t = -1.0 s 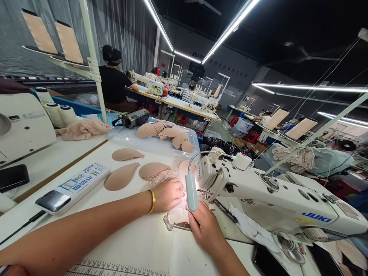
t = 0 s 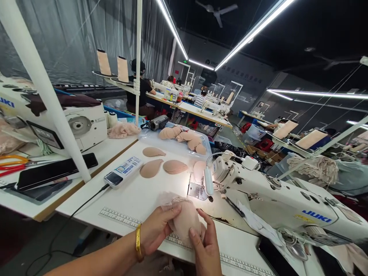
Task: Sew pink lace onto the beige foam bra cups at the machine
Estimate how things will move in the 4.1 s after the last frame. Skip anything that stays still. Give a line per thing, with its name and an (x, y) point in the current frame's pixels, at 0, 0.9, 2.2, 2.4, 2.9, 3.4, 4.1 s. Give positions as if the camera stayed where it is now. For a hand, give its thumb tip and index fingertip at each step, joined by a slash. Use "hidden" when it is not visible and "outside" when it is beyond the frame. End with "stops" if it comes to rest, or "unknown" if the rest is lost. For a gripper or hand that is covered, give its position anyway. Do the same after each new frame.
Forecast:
pink lace-covered bra cup: (184, 219) (189, 219) (190, 205) (195, 213) (201, 223) (207, 224) (203, 219)
left hand: (182, 201)/(185, 204) (191, 198)/(193, 202) (194, 185)/(195, 187) (196, 233)/(207, 227) (188, 214)/(189, 217) (192, 221)/(194, 220) (187, 207)/(190, 207)
right hand: (194, 230)/(198, 214) (202, 220)/(206, 205) (199, 228)/(208, 206) (202, 219)/(204, 202) (211, 204)/(201, 203) (213, 202)/(202, 195) (213, 202)/(203, 194)

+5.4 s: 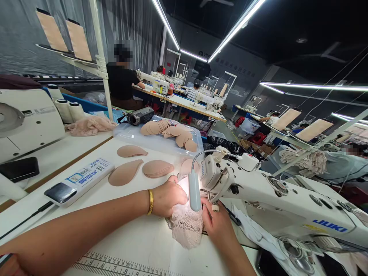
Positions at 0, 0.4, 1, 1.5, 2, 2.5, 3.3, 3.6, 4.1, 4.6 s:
pink lace-covered bra cup: (187, 217) (184, 208) (186, 209) (187, 208) (186, 205) (185, 204) (187, 206) (187, 209) (186, 204) (183, 197)
left hand: (170, 206)/(177, 209) (176, 209)/(181, 203) (166, 227)/(170, 216) (171, 204)/(177, 210) (176, 205)/(179, 208) (176, 203)/(178, 206) (173, 203)/(177, 205) (175, 209)/(174, 212) (178, 218)/(174, 222) (184, 204)/(182, 207)
right hand: (207, 206)/(198, 200) (192, 220)/(188, 207) (209, 216)/(203, 223) (199, 211)/(191, 205) (200, 209)/(192, 201) (205, 205)/(202, 208) (204, 207)/(200, 204) (203, 210)/(198, 206) (197, 219)/(190, 224) (198, 210)/(191, 206)

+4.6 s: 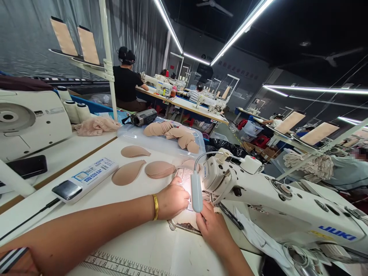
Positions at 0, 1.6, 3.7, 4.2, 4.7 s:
pink lace-covered bra cup: (185, 198) (168, 182) hidden hidden hidden
pink lace piece: (99, 125) (99, 125) (79, 130) (105, 115) (94, 101)
pink lace piece: (88, 129) (88, 129) (61, 135) (87, 132) (100, 162)
left hand: (185, 205)/(184, 208) (173, 202)/(176, 207) (107, 127)/(104, 122) (100, 97)/(98, 97) (67, 32)/(65, 29)

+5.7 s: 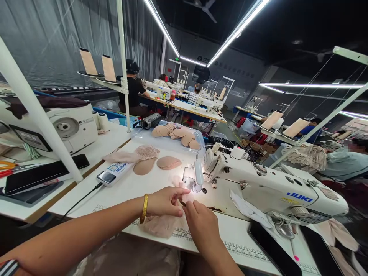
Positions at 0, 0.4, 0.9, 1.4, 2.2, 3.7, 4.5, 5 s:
pink lace piece: (162, 219) (181, 201) (175, 221) (172, 217) (177, 204) (190, 227) (175, 180) (176, 180)
beige teardrop foam bra cup: (144, 166) hidden hidden hidden hidden (171, 230) (185, 190) (187, 189)
black thread snips: (184, 204) (207, 207) hidden hidden (235, 211) stops
left hand: (180, 217)/(190, 192) (153, 171)/(160, 163) (178, 206)/(178, 202) (179, 201)/(175, 203) (169, 166)/(170, 164) (180, 223)/(186, 209) (180, 192)/(180, 196) (185, 193)/(186, 195)
right hand: (188, 207)/(189, 212) (211, 213)/(210, 204) (180, 206)/(180, 209) unknown

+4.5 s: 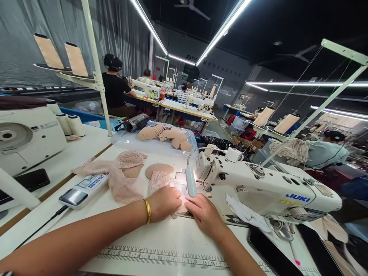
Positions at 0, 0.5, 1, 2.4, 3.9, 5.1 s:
pink lace piece: (165, 190) (167, 189) (168, 188) (173, 186) (168, 239) (192, 230)
beige teardrop foam bra cup: (177, 201) (179, 198) (180, 198) (180, 197) (171, 241) (191, 221)
left hand: (171, 204)/(171, 209) (178, 204)/(179, 207) (183, 203)/(179, 204) (178, 192)/(180, 194) (168, 216)/(170, 214) (179, 224)/(184, 229)
right hand: (194, 206)/(185, 207) (197, 206)/(189, 204) (197, 205)/(189, 204) (197, 204)/(188, 203) (178, 239)/(183, 220) (200, 204)/(188, 203)

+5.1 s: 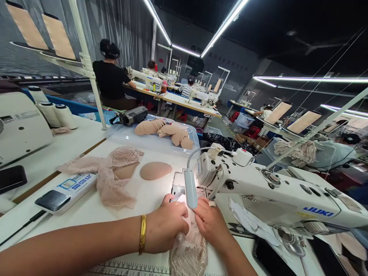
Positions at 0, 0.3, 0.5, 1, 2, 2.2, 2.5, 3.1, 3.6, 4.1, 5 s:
pink lace piece: (189, 243) (192, 244) (191, 244) (186, 235) (184, 214) (185, 215) (181, 208) (187, 207) (185, 207) stops
beige teardrop foam bra cup: (189, 232) (191, 234) (191, 234) (187, 225) (184, 207) (185, 208) (182, 205) (187, 206) (185, 205) stops
left hand: (175, 235)/(180, 241) (176, 238)/(185, 242) (175, 240)/(185, 243) (177, 221)/(175, 224) (169, 204)/(173, 206) (168, 206)/(175, 208) (172, 207)/(177, 204) (165, 227)/(170, 217) (169, 206)/(177, 211) (170, 201)/(175, 205) (170, 206)/(176, 210)
right hand: (200, 211)/(186, 210) (201, 211)/(187, 209) (201, 211)/(188, 208) (201, 210)/(188, 207) (205, 203)/(195, 201) (204, 204)/(196, 199) (190, 221)/(185, 212) (208, 208)/(204, 215) (195, 208)/(188, 203) (196, 206)/(190, 195) (192, 212)/(187, 216)

